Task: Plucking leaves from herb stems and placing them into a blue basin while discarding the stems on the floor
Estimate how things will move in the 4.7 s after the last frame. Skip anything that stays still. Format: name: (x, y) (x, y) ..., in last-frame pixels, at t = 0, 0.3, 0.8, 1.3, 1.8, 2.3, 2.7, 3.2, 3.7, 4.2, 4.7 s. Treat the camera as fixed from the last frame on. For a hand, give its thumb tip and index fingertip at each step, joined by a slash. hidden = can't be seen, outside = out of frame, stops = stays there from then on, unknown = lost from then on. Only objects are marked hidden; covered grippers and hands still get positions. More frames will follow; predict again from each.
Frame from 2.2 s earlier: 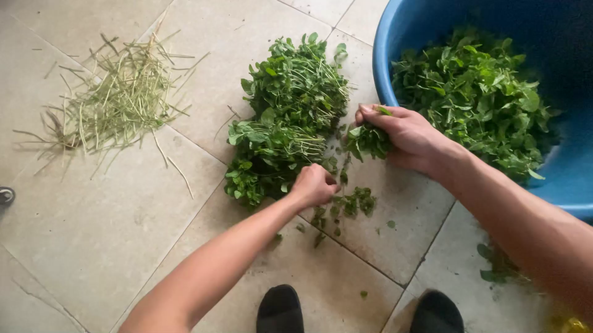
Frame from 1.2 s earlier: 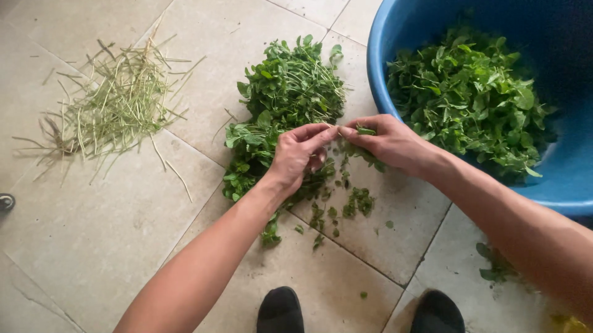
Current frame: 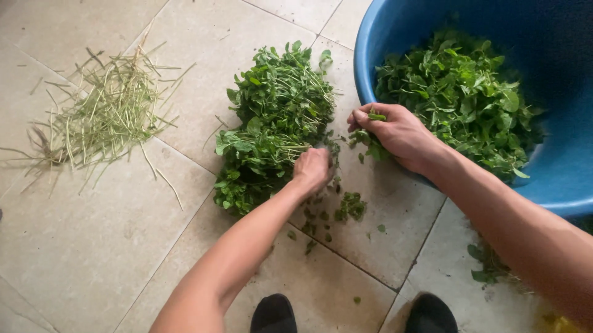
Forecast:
handful of green herb leaves: (370, 141) (366, 144) (355, 147) (363, 148) (359, 152) (355, 157) (346, 147) (341, 144) (357, 143) (325, 131) (337, 144)
leafy herb sprig: (256, 244) (256, 244) (256, 244) (256, 244) (265, 230) (234, 156) (232, 157) (255, 166) (246, 154) (253, 137) (273, 134)
left hand: (331, 169)/(329, 170) (333, 132)/(331, 129) (334, 123)/(334, 119) (307, 218)/(307, 222) (277, 218)/(278, 218) (256, 147)/(249, 141) (270, 132)/(265, 121) (306, 135)/(310, 130) (278, 118)/(279, 115) (293, 105)/(286, 101) (292, 105)/(283, 96)
right hand: (351, 112)/(348, 119) (339, 124)/(340, 124) (334, 132)/(333, 131) (342, 120)/(340, 126) (340, 128)/(338, 133) (334, 136)/(330, 140) (315, 118)/(316, 121) (307, 108)/(307, 108) (321, 119)/(326, 135) (297, 141)/(295, 140) (313, 117)/(310, 121)

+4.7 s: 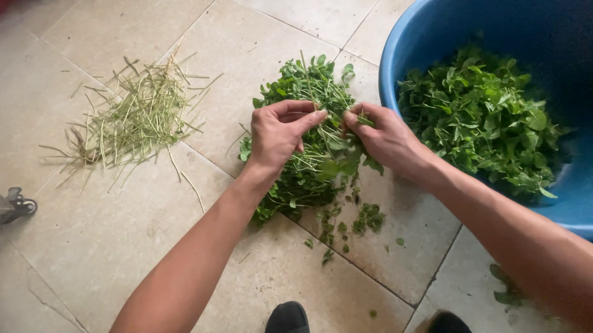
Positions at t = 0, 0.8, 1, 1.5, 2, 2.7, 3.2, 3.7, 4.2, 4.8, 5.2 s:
handful of green herb leaves: (365, 153) (378, 124) (365, 130) (360, 130) (384, 143) (383, 151) (357, 150) (364, 149) (366, 153) (365, 153) (383, 152)
leafy herb sprig: (329, 134) (319, 127) (322, 124) (335, 126) hidden hidden hidden hidden hidden hidden hidden
leafy herb sprig: hidden hidden hidden hidden hidden (287, 125) (327, 128) (335, 124) (330, 125) (335, 121) hidden
left hand: (323, 114)/(314, 105) (309, 108)/(301, 105) (314, 105)/(303, 103) (332, 111)/(320, 112) (263, 114)/(262, 105) (291, 96)/(284, 92) (326, 109)/(317, 108) (330, 108)/(323, 105) (328, 112)/(325, 103) (327, 106)/(321, 105) (217, 64)/(207, 48)
right hand: (342, 126)/(339, 130) (360, 97)/(358, 105) (340, 129)/(336, 126) (344, 126)/(341, 123) (378, 105)/(375, 111) (353, 124)/(359, 130) (330, 131)/(328, 130) (343, 124)/(338, 126) (330, 132)/(333, 129) (335, 130)/(334, 137) (362, 129)/(356, 132)

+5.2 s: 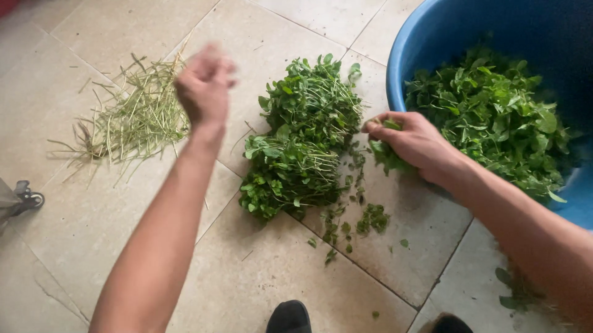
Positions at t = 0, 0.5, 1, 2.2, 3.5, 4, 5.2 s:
handful of green herb leaves: (388, 152) (433, 136) hidden hidden hidden hidden hidden
leafy herb sprig: hidden hidden (305, 148) (327, 149) (335, 106) (308, 93) hidden
small handful of green herb leaves: hidden hidden hidden hidden hidden (357, 138) (381, 154)
left hand: (223, 60)/(214, 44) (303, 206)/(301, 212) (309, 137)/(307, 131) (324, 133)/(321, 126) (335, 94)/(327, 94) (313, 88)/(309, 90) (312, 162)/(312, 161)
right hand: (368, 128)/(361, 131) (420, 108)/(413, 111) (487, 80)/(493, 68) (368, 133)/(361, 142) (346, 119)/(340, 129) (342, 120)/(340, 133) (366, 135)/(360, 143)

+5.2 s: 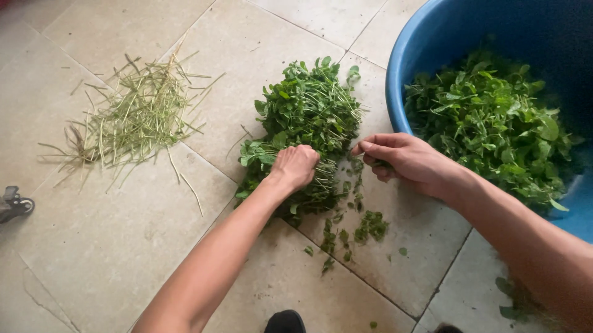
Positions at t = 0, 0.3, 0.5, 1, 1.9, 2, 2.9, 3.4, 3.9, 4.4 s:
leafy herb sprig: hidden (316, 167) (300, 154) (284, 139) (316, 140) (315, 140) (297, 136) (301, 118) (310, 119) (322, 124)
small handful of green herb leaves: (379, 164) (383, 167) (379, 166) (366, 166) hidden hidden hidden (348, 160) (361, 142) (350, 155)
left hand: (310, 167)/(310, 166) (309, 164)/(310, 164) (305, 138)/(307, 137) (281, 90)/(272, 92) (320, 109)/(308, 110) (322, 113)/(308, 113) (281, 91)/(270, 102) (263, 80)/(256, 94) (287, 91)/(277, 103) (309, 106)/(297, 119)
right hand: (363, 144)/(357, 153) (364, 146)/(358, 154) (358, 145)/(352, 154) (346, 146)/(336, 144) (333, 128)/(327, 131) (334, 135)/(326, 128) (326, 169)/(323, 159) (342, 149)/(336, 164) (334, 131)/(332, 127) (345, 136)/(344, 147)

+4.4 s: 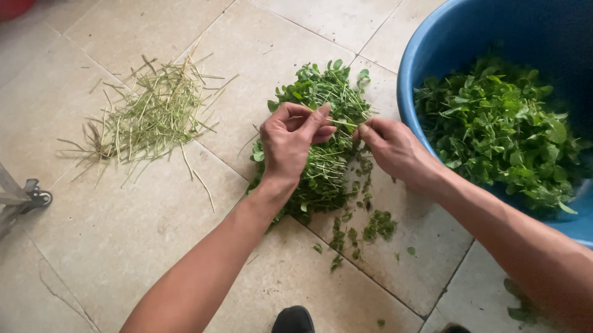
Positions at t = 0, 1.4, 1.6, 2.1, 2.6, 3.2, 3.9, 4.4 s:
leafy herb sprig: hidden (325, 124) (335, 135) (352, 135) (340, 139) (343, 139) (357, 145) (347, 136)
small handful of green herb leaves: (364, 153) (397, 161) (395, 152) (390, 130) (373, 142) (368, 141) (389, 134) (385, 131)
left hand: (328, 104)/(315, 116) (325, 119)/(325, 118) (343, 126)/(343, 121) (340, 137)/(346, 134) (342, 127)/(338, 125) (345, 120)/(339, 123) (349, 149)/(350, 139) (327, 106)/(328, 108)
right hand: (360, 134)/(358, 145) (378, 138)/(369, 141) (380, 114)/(373, 110) (366, 132)/(369, 137) (344, 145)/(341, 143) (336, 146)/(344, 145) (366, 135)/(369, 148) (364, 127)/(362, 136)

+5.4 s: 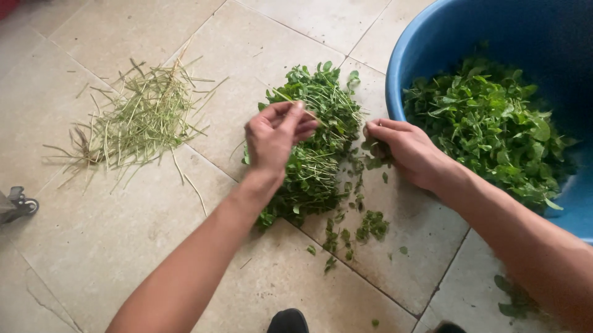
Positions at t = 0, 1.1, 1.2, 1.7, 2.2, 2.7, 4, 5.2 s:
leafy herb sprig: hidden (307, 121) (319, 130) (341, 138) (339, 133) (323, 125) (330, 118) hidden
small handful of green herb leaves: (376, 151) (373, 136) (372, 130) (363, 132) (366, 133) (377, 150) (369, 139) (392, 149)
left hand: (301, 100)/(300, 106) (309, 93)/(304, 87) (318, 99)/(314, 94) (334, 109)/(329, 104) (336, 111)/(328, 106) (308, 96)/(300, 98) (316, 91)/(304, 99) (295, 195)/(299, 192)
right hand: (366, 125)/(361, 130) (354, 130)/(348, 133) (348, 123)/(341, 123) (343, 131)/(337, 134) (339, 132)/(337, 132) (357, 127)/(349, 133) (344, 134)/(341, 127) (381, 123)/(378, 132)

